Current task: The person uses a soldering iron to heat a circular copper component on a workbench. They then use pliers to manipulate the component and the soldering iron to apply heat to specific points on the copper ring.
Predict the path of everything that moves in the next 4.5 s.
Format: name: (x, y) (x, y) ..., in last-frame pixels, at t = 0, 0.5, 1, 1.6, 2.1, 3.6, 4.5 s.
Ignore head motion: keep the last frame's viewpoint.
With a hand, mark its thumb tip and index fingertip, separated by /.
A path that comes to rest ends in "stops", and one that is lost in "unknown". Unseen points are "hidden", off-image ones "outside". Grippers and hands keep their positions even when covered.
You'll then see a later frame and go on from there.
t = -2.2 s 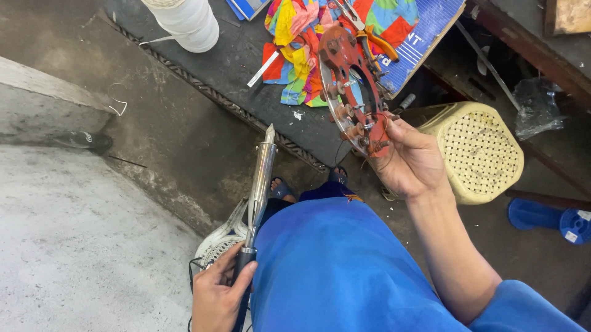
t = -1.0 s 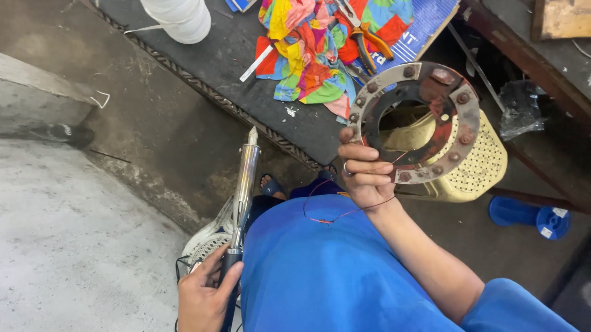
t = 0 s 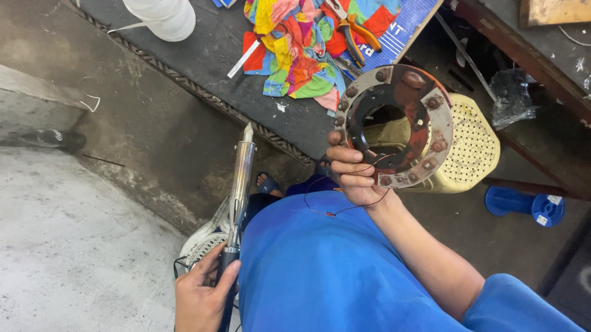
soldering iron with black handle: (237, 210) (239, 211) (242, 211) (250, 205) (244, 206) (275, 200) (287, 221)
red and metal ring component: (394, 126) (387, 130) (341, 99) (327, 107) (313, 112) (320, 127) (310, 123)
left hand: (239, 265)/(225, 240) (239, 265)/(227, 240) (244, 269)/(231, 243) (250, 263)/(238, 237) (249, 261)/(235, 239) (284, 256)/(268, 233) (296, 285)/(279, 257)
right hand: (351, 146)/(338, 138) (358, 154)/(336, 140) (359, 131)/(361, 117) (333, 136)/(346, 126) (328, 142)/(333, 150) (334, 128)/(340, 125) (316, 140)/(314, 128)

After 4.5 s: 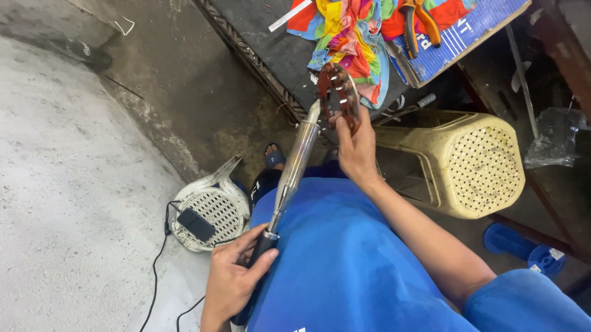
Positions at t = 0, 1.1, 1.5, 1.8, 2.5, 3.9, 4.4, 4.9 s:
soldering iron with black handle: (286, 191) (194, 194) (265, 176) (288, 175) (294, 182) stops
red and metal ring component: (339, 99) (327, 82) (339, 77) (336, 83) (335, 86) stops
left hand: (277, 255)/(268, 223) (234, 242)/(218, 247) (270, 229)/(261, 228) (282, 228)/(271, 215) (291, 235)/(283, 223) (295, 232)/(277, 221) stops
right hand: (340, 117)/(341, 105) (332, 104)/(329, 97) (339, 99)/(345, 99) (335, 110)/(343, 108) (331, 115)/(342, 116) (330, 115)/(338, 111) stops

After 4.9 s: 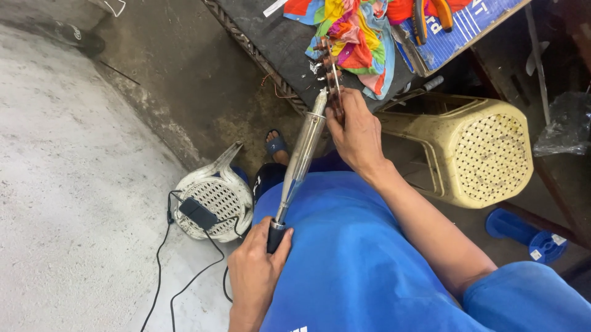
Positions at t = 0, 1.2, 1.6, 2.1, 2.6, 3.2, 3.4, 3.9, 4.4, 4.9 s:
red and metal ring component: (331, 79) (340, 81) stops
left hand: (290, 231)/(272, 219) (292, 233)/(273, 218) (292, 234)/(271, 219) (291, 237)/(272, 222) (288, 236)/(273, 223) (289, 227)/(274, 212) (287, 227)/(270, 212) (288, 224)/(274, 211) (283, 216)/(268, 202) (285, 211)/(270, 198)
right hand: (330, 111)/(338, 109) (338, 112)/(345, 108) (338, 113)/(346, 109) (337, 115)/(346, 113) (337, 115)/(345, 112) (338, 117)/(347, 114) (337, 117)/(344, 111) (336, 113)/(347, 113) (342, 115)/(348, 110) (342, 117)/(346, 107)

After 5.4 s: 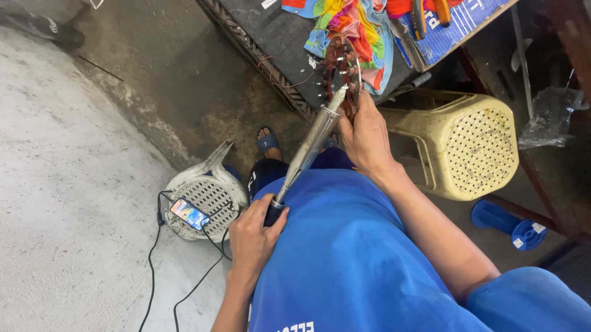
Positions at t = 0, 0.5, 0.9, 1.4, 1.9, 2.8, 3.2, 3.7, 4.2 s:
left hand: (287, 208)/(273, 195) (287, 208)/(272, 195) (286, 209)/(273, 196) (285, 208)/(275, 195) (284, 205)/(274, 193) (280, 194)/(271, 184) stops

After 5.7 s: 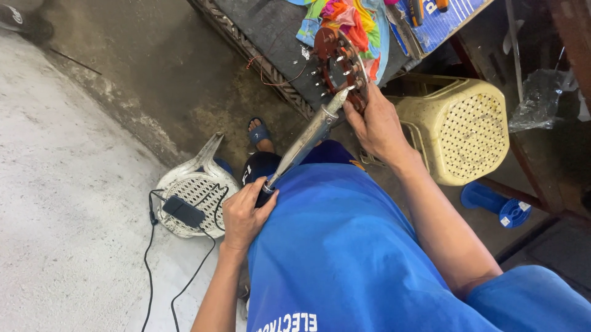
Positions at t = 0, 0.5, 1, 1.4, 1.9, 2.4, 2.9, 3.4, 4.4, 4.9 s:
soldering iron with black handle: (296, 154) (292, 158) (283, 154) (288, 158) (292, 157) (292, 157) (292, 157) (294, 153) (295, 144) (295, 144)
red and metal ring component: (341, 70) (340, 71) (354, 65) (340, 67) (341, 63) stops
left hand: (276, 190)/(267, 179) (274, 194)/(265, 183) (269, 194)/(260, 185) (270, 196)/(262, 185) (273, 195)/(265, 184) (275, 195)/(265, 184) (274, 194)/(265, 183) (275, 189)/(267, 178) (270, 178)/(262, 167) (270, 177)/(262, 166)
right hand: (343, 103)/(351, 92) (340, 104)/(345, 91) (347, 96)/(360, 81) (337, 101)/(348, 88) (342, 97)/(349, 92) (342, 95)/(349, 91) (341, 97)/(348, 89) (343, 100)/(346, 86) stops

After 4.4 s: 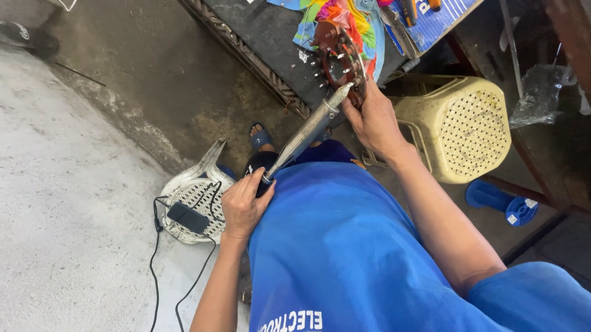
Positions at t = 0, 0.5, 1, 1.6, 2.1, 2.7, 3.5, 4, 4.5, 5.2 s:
soldering iron with black handle: (296, 147) (296, 146) (298, 145) (294, 150) (292, 151) (270, 150) (277, 154) (279, 156) (287, 162) (292, 160)
red and metal ring component: (340, 65) (342, 64) (342, 64) (338, 66) (336, 68) (350, 69) (342, 75) (337, 78) (337, 76) (339, 73)
left hand: (273, 180)/(264, 170) (272, 180)/(264, 169) (276, 179)/(267, 168) (273, 183)/(265, 172) (272, 184)/(264, 174) (260, 188)/(249, 178) (266, 193)/(256, 184) (267, 195)/(258, 186) (274, 199)/(262, 189) (277, 198)/(266, 188)
right hand: (342, 99)/(348, 87) (342, 100)/(348, 86) (342, 99)/(348, 84) (339, 101)/(344, 88) (339, 101)/(343, 92) (345, 98)/(358, 86) (337, 105)/(346, 92) (336, 108)/(344, 92) (337, 105)/(342, 97) (339, 103)/(342, 92)

